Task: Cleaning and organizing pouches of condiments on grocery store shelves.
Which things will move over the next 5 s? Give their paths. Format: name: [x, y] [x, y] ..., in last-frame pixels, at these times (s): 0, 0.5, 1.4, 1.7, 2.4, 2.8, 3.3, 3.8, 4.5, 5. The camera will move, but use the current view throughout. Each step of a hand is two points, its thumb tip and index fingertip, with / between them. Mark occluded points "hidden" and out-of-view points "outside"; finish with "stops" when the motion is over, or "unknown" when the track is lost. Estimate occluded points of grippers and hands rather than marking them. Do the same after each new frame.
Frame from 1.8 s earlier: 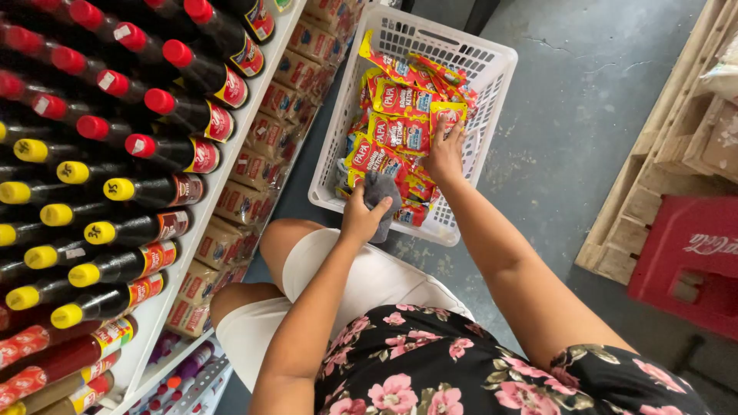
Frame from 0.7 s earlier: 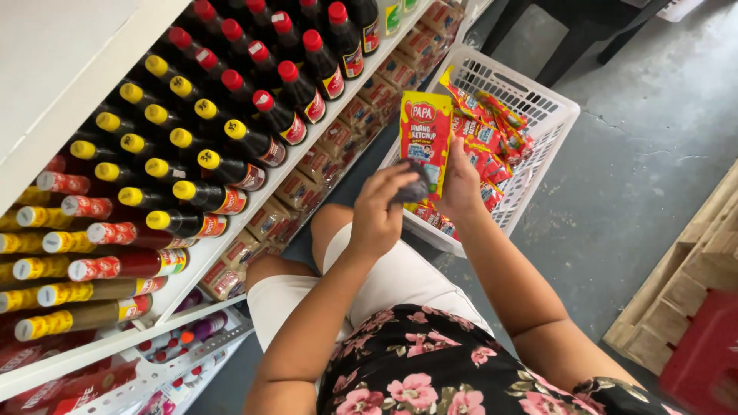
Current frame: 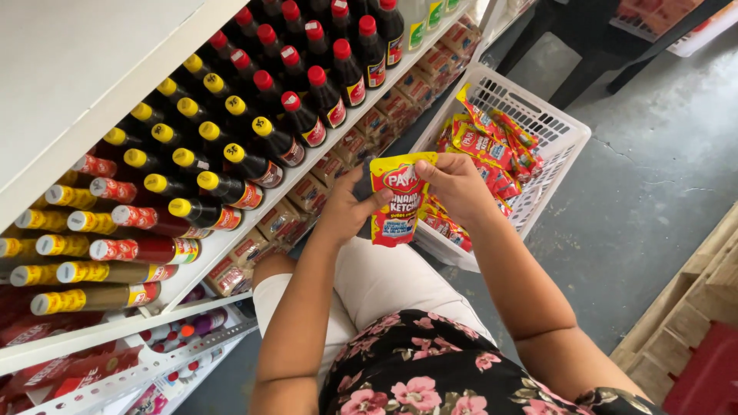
gray cleaning cloth: [363, 182] [390, 162] [375, 190] [369, 187] [332, 196] [341, 186] outside outside outside outside
red and yellow banana ketchup pouch: [399, 198] [408, 162] [425, 153] [424, 149] [410, 160] [383, 166] outside outside outside outside
left hand: [389, 190]/[388, 170] [389, 182]/[405, 151] [409, 197]/[386, 162] [383, 194]/[376, 165] [338, 197]/[334, 169] [343, 198]/[346, 175] outside outside outside outside
right hand: [422, 160]/[410, 165] [420, 155]/[406, 168] [448, 127]/[423, 131] [461, 121]/[417, 129] [437, 132]/[412, 146] [405, 135]/[395, 159] outside outside outside outside

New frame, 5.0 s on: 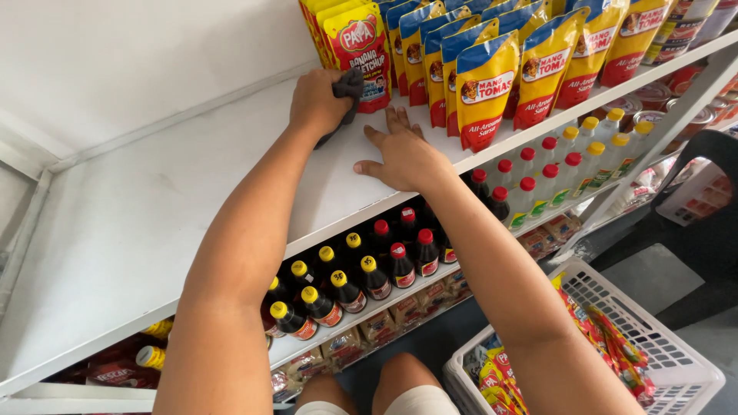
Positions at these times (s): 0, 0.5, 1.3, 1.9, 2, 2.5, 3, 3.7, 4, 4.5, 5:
gray cleaning cloth: [346, 95] [342, 62] [511, 354] [509, 368] [507, 365] [482, 340] [474, 373] [498, 363] [488, 375] [446, 392] outside
red and yellow banana ketchup pouch: hidden hidden [536, 379] [524, 369] [520, 367] [539, 343] [508, 355] [501, 349] [488, 345] [486, 360] outside
left hand: [350, 99]/[351, 85] [340, 79]/[334, 64] [521, 351]/[515, 340] [517, 372]/[511, 359] [515, 368]/[508, 357] [482, 322]/[487, 312] [480, 362]/[484, 344] [507, 395]/[525, 368] [489, 398]/[513, 381] [441, 409]/[453, 396] outside
right hand: [357, 170]/[367, 126] [366, 142]/[376, 121] [548, 397]/[558, 384] [530, 385]/[549, 374] [527, 381]/[544, 375] [541, 371]/[544, 341] [510, 363]/[499, 337] [556, 345]/[491, 327] [534, 351]/[487, 335] [535, 341]/[495, 330] [576, 356]/[544, 361]

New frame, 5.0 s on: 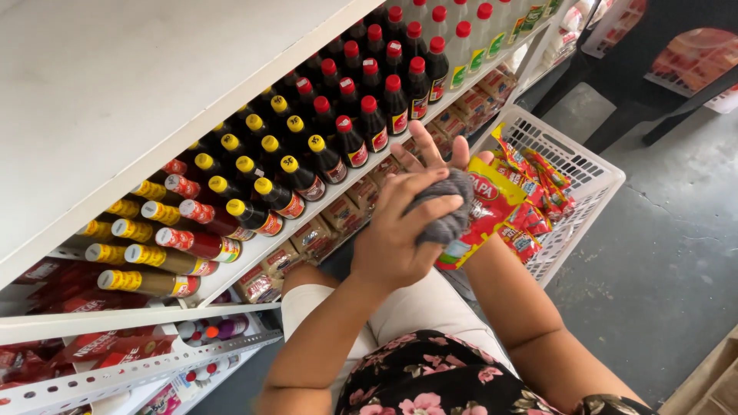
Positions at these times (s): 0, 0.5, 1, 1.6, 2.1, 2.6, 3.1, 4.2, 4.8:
gray cleaning cloth: [445, 207] [431, 232] [350, 165] [323, 154] [232, 2] outside outside outside outside
red and yellow banana ketchup pouch: [479, 210] [471, 192] [416, 189] [387, 190] [324, 36] outside outside outside outside
left hand: [444, 228]/[454, 200] [429, 259]/[445, 232] [396, 184]/[350, 155] [359, 159]/[333, 135] outside outside outside outside outside
right hand: [490, 155]/[461, 158] [506, 144]/[452, 136] [447, 136]/[426, 162] [411, 142]/[418, 170] [352, 25]/[336, 22] outside outside outside outside

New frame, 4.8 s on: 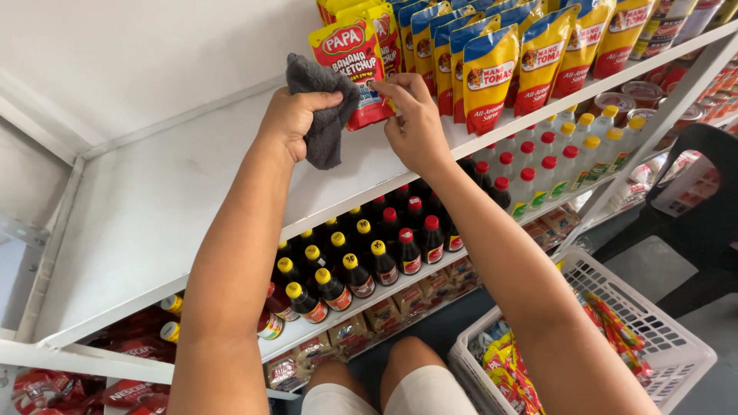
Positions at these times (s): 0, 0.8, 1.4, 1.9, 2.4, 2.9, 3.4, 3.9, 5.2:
gray cleaning cloth: [323, 106] [358, 96] [369, 92] [363, 87] [430, 193] [505, 319] [507, 325] [483, 316] [501, 330]
red and yellow banana ketchup pouch: [353, 71] [380, 54] [384, 59] [379, 58] [424, 105] hidden hidden hidden hidden
red and yellow banana ketchup pouch: hidden hidden hidden hidden hidden hidden [529, 367] [523, 322] [503, 331]
left hand: [338, 94]/[343, 86] [372, 97]/[364, 86] [383, 98]/[369, 92] [382, 96]/[367, 93] [466, 195]/[444, 174] [521, 326]/[511, 316] [526, 333]/[516, 322] [503, 317]/[498, 305] [515, 351]/[517, 309]
right hand: [396, 121]/[373, 86] [413, 118]/[405, 80] [406, 116]/[402, 86] [403, 111]/[401, 86] [495, 227]/[500, 214] [545, 353]/[554, 343] [515, 377]/[515, 371] [548, 323]/[538, 323] [564, 332]/[506, 285]

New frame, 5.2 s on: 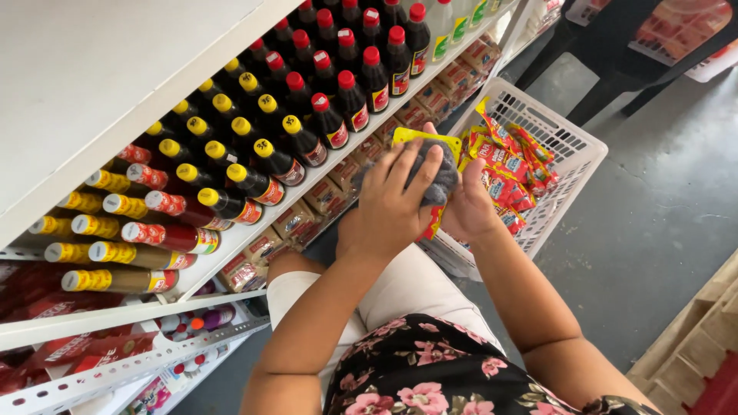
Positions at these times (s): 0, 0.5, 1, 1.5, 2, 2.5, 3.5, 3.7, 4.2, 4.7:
gray cleaning cloth: [424, 175] [417, 217] [472, 188] [380, 211] [326, 152] outside outside outside outside outside
red and yellow banana ketchup pouch: [428, 179] [449, 169] [489, 210] [461, 168] [396, 169] outside outside outside outside outside
left hand: [441, 193]/[438, 147] [419, 228]/[422, 196] [462, 206]/[483, 164] [409, 227]/[396, 199] [373, 161]/[332, 133] outside outside outside outside outside
right hand: [484, 160]/[425, 132] [486, 142]/[433, 133] [466, 163]/[448, 136] [502, 121]/[458, 136] [437, 123]/[400, 139] [343, 24]/outside outside outside outside outside

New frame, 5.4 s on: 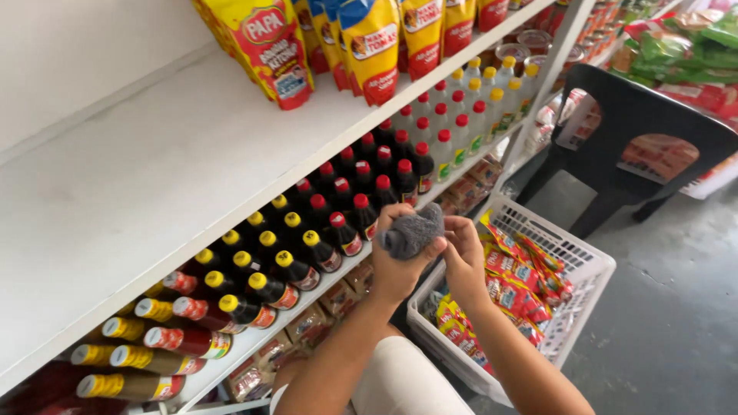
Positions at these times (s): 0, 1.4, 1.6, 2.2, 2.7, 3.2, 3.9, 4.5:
gray cleaning cloth: [413, 232] [450, 296] [444, 294] [419, 283] [394, 297] [371, 287] [400, 296] [402, 317]
red and yellow banana ketchup pouch: hidden [491, 285] [488, 282] [444, 278] [424, 292] [415, 291] [412, 273] [419, 280]
left hand: [441, 242]/[413, 217] [464, 296]/[454, 291] [456, 291]/[447, 288] [427, 278]/[423, 269] [405, 285]/[403, 282] [387, 280]/[375, 264] [428, 308]/[422, 281] [424, 326]/[430, 302]
right hand: [439, 237]/[443, 221] [477, 296]/[497, 269] [477, 297]/[496, 276] [442, 289]/[449, 257] [432, 273]/[428, 283] [437, 266]/[408, 264] [444, 260]/[408, 244] [459, 252]/[419, 241]

